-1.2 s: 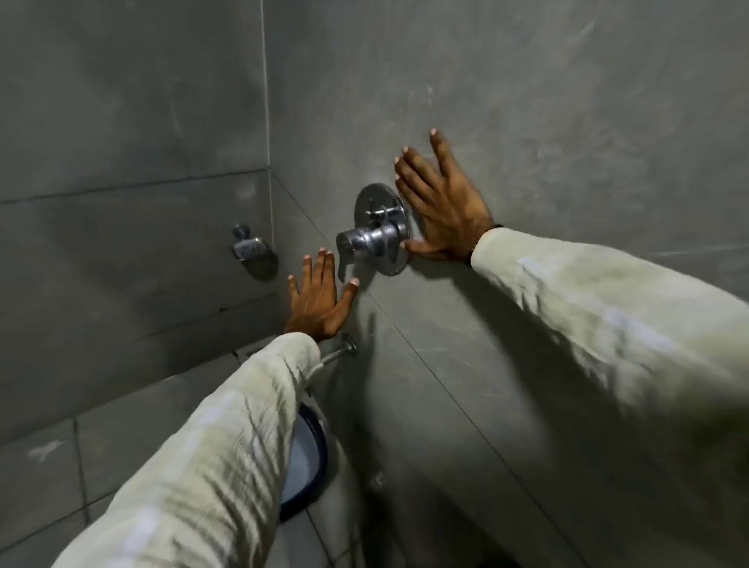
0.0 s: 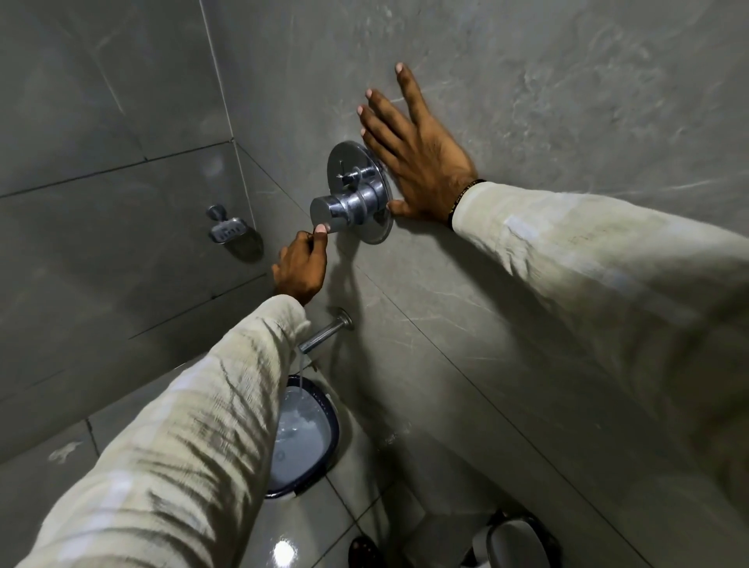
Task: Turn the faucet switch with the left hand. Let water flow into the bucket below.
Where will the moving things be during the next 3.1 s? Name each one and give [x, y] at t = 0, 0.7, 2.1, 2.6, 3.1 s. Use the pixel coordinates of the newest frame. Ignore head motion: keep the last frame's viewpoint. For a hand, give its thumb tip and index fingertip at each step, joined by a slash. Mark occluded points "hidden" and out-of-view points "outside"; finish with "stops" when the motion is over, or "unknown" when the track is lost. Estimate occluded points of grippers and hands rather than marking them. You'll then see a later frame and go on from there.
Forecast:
chrome faucet lever handle: [325, 215] [323, 213] [338, 200] stops
left hand: [318, 225]/[322, 248] [314, 199]/[316, 206] [341, 178]/[339, 163] [340, 180]/[347, 169] [341, 185]/[346, 177]
right hand: [375, 218]/[352, 129] [376, 213]/[354, 128] [393, 195]/[362, 106] stops

